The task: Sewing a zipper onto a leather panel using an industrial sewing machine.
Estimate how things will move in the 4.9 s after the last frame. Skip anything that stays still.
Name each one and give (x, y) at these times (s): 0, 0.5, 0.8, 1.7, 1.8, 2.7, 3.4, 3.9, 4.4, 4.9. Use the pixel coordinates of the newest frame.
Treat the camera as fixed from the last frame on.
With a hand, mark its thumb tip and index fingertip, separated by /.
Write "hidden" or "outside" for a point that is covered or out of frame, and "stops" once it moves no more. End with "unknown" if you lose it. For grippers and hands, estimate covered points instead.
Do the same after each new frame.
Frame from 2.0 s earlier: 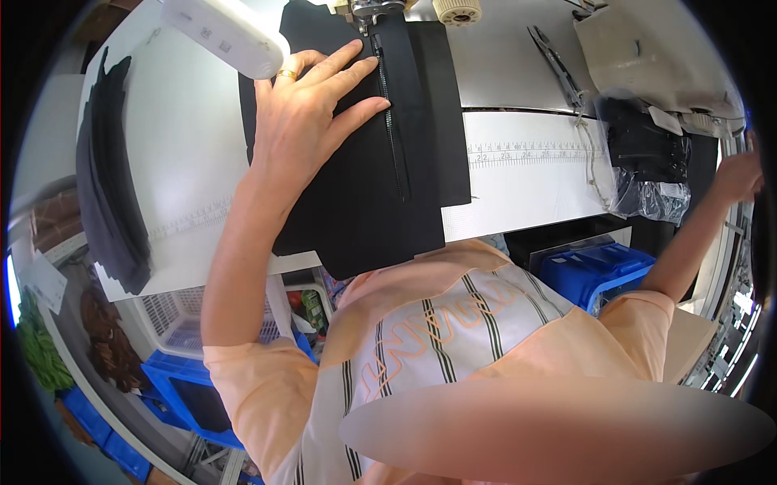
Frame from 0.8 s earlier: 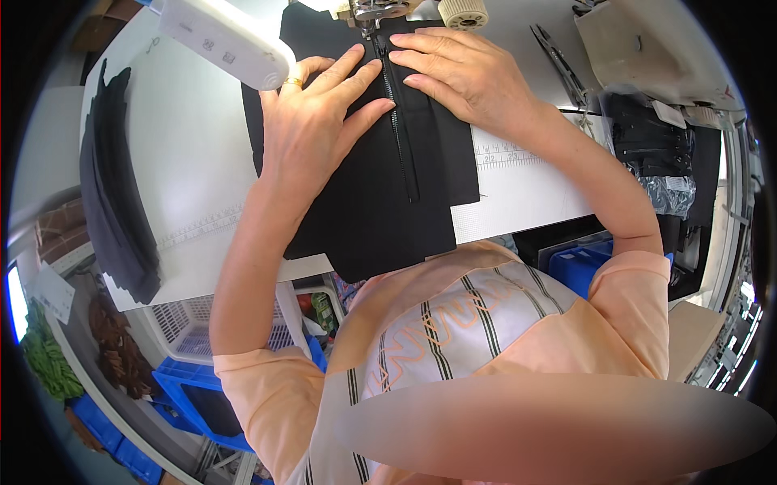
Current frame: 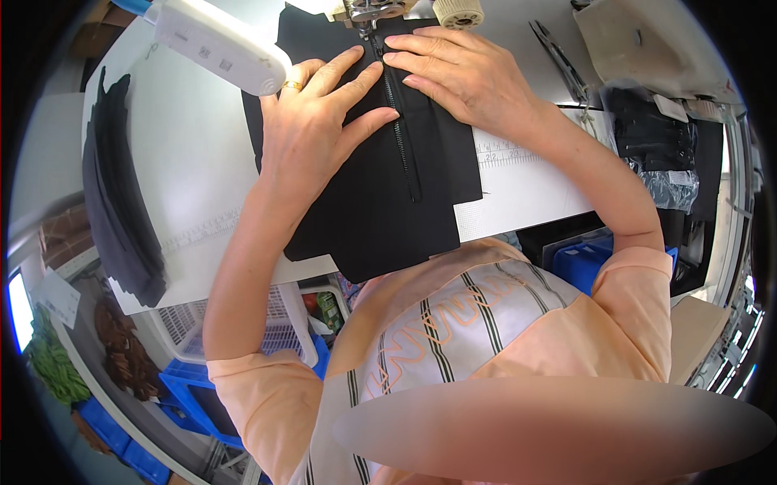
black panel with zipper: (368, 148) (371, 140) (366, 131) (367, 128) (367, 127) (364, 121) (363, 125) (409, 115) (404, 131) (410, 122)
left hand: (387, 114)/(372, 72) (385, 101)/(372, 58) (381, 94)/(372, 56) (379, 100)/(368, 63) (379, 100)/(365, 63) (378, 94)/(358, 58) (359, 171)/(373, 139) (368, 123)/(372, 102) (366, 126)/(371, 108) (369, 124)/(377, 98)
right hand: (409, 81)/(395, 57) (406, 72)/(392, 53) (405, 64)/(390, 43) (430, 56)/(392, 27) (432, 60)/(395, 30) (430, 53)/(399, 30) (483, 220)/(495, 192) (397, 179)/(373, 162) (425, 177)/(415, 174) (419, 186)/(413, 179)

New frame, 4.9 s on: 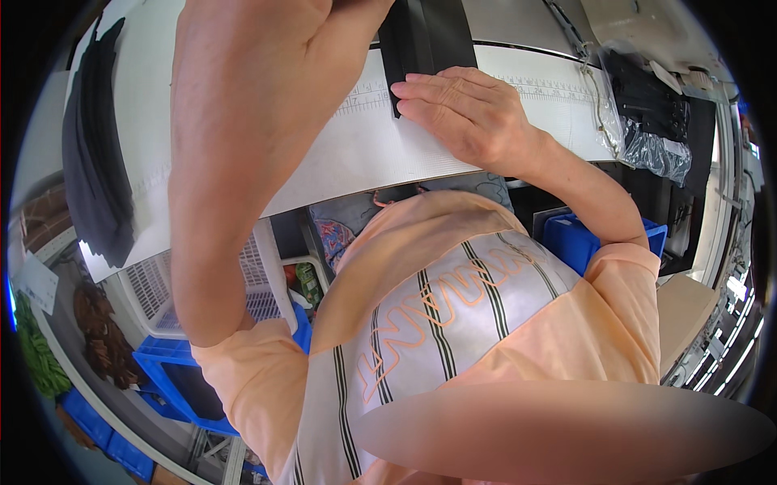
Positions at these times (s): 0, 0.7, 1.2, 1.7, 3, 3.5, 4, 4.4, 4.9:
black panel with zipper: (422, 29) (359, 40) (359, 41) (361, 41) (357, 44) (357, 42) (356, 24) (353, 6) outside
left hand: outside (381, 148)/(395, 107) (384, 147)/(403, 110) (382, 148)/(401, 112) (378, 79)/(374, 34) (383, 71)/(380, 30) (382, 56)/(375, 14) (373, 38)/(375, 6) (376, 31)/(375, 5)
right hand: (420, 115)/(415, 105) (428, 167)/(428, 147) (426, 167)/(424, 148) (425, 168)/(421, 148) (432, 127)/(412, 101) (435, 124)/(414, 93) (431, 108)/(414, 75) (424, 84)/(406, 52) (414, 46)/(401, 19)

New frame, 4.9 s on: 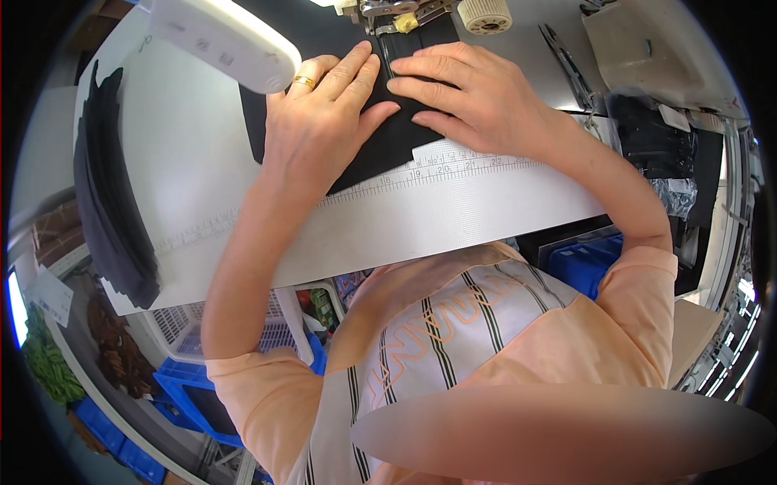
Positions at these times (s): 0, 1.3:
black panel with zipper: (346, 42) (340, 13)
left hand: (379, 96)/(377, 67) (373, 73)/(371, 47)
right hand: (418, 112)/(403, 86) (411, 70)/(399, 43)

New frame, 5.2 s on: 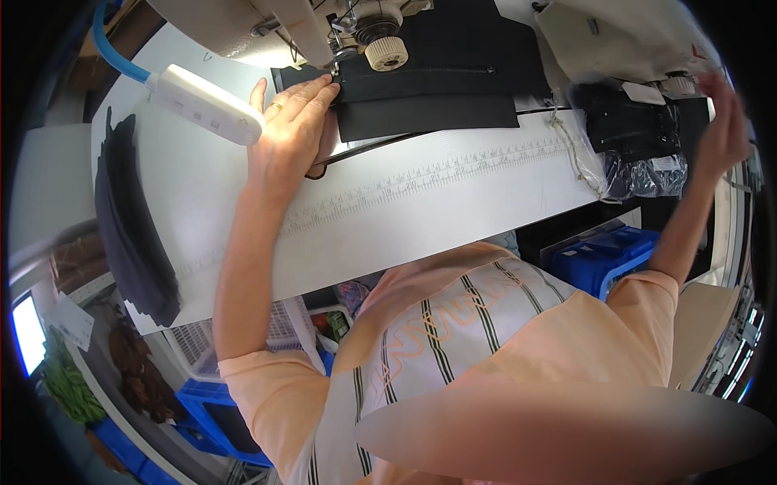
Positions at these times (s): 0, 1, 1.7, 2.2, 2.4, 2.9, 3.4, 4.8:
black panel with zipper: (427, 67) (407, 111) (407, 118) (406, 119) (407, 118) (409, 118) (411, 120) (414, 101)
left hand: (319, 102)/(334, 85) (332, 185)/(346, 165) (339, 186)/(347, 166) (333, 185)/(348, 163) unknown
right hand: (659, 87)/(653, 64) (448, 144)/(440, 121) (438, 115)/(443, 116) (437, 116)/(446, 118) (439, 117)/(448, 116) (443, 102)/(448, 103) (427, 228)/(403, 209) (390, 219)/(358, 170)

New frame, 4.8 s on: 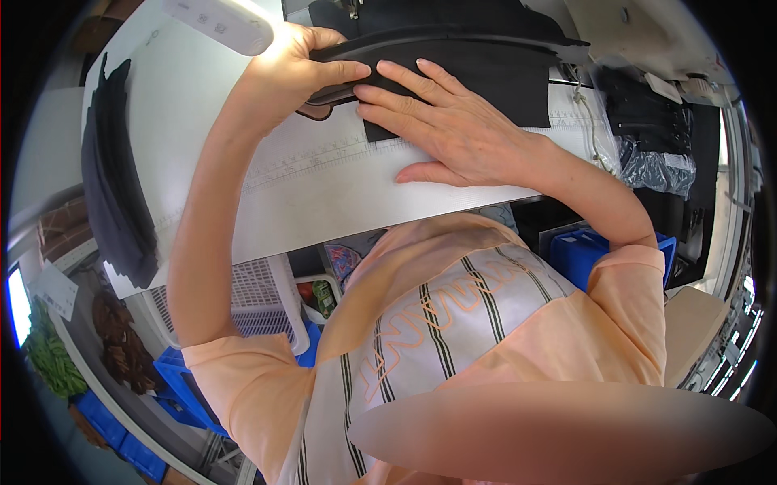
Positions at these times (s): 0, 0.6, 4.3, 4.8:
black panel with zipper: (443, 51) (453, 46) (449, 8) (436, 5)
left hand: (365, 70)/(357, 70) (357, 118)/(375, 97) (341, 45)/(359, 20) (333, 57)/(344, 30)
right hand: (403, 176)/(372, 118) (516, 13)/(509, 12) unknown

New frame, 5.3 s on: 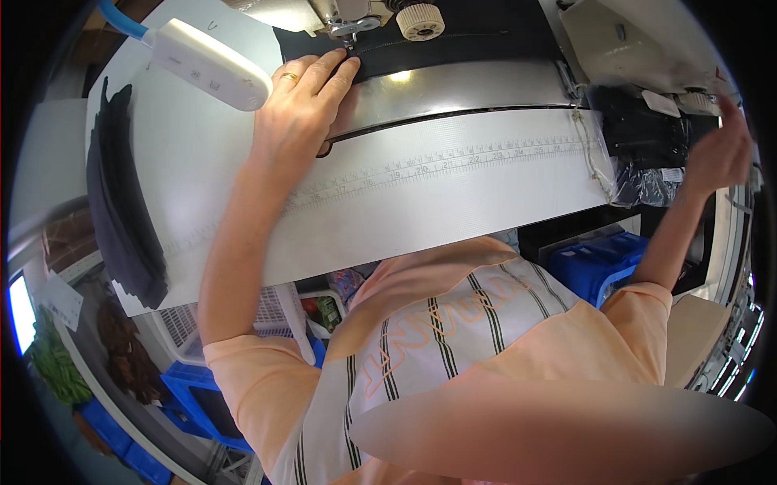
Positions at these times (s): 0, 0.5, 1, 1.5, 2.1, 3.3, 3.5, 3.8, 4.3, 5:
black panel with zipper: (447, 29) (460, 25) (468, 24) (472, 22) (462, 78) (437, 144) (433, 141) (434, 143) (444, 134) (443, 133)
left hand: (340, 88)/(353, 57) (340, 88)/(352, 66) (338, 90)/(353, 64) (326, 68)/(350, 51) (330, 83)/(341, 54) (371, 110)/(359, 65) (369, 110)/(355, 64) (364, 107)/(354, 62) (393, 259)/(403, 204) (406, 185)/(393, 169)
right hand: (681, 84)/(675, 57) (399, 74)/(377, 49) (400, 72)/(378, 50) (396, 59)/(379, 37) (527, 169)/(511, 143) (404, 85)/(378, 29) (403, 81)/(365, 28) (401, 78)/(377, 39) (487, 228)/(472, 207) (484, 231)/(480, 188)

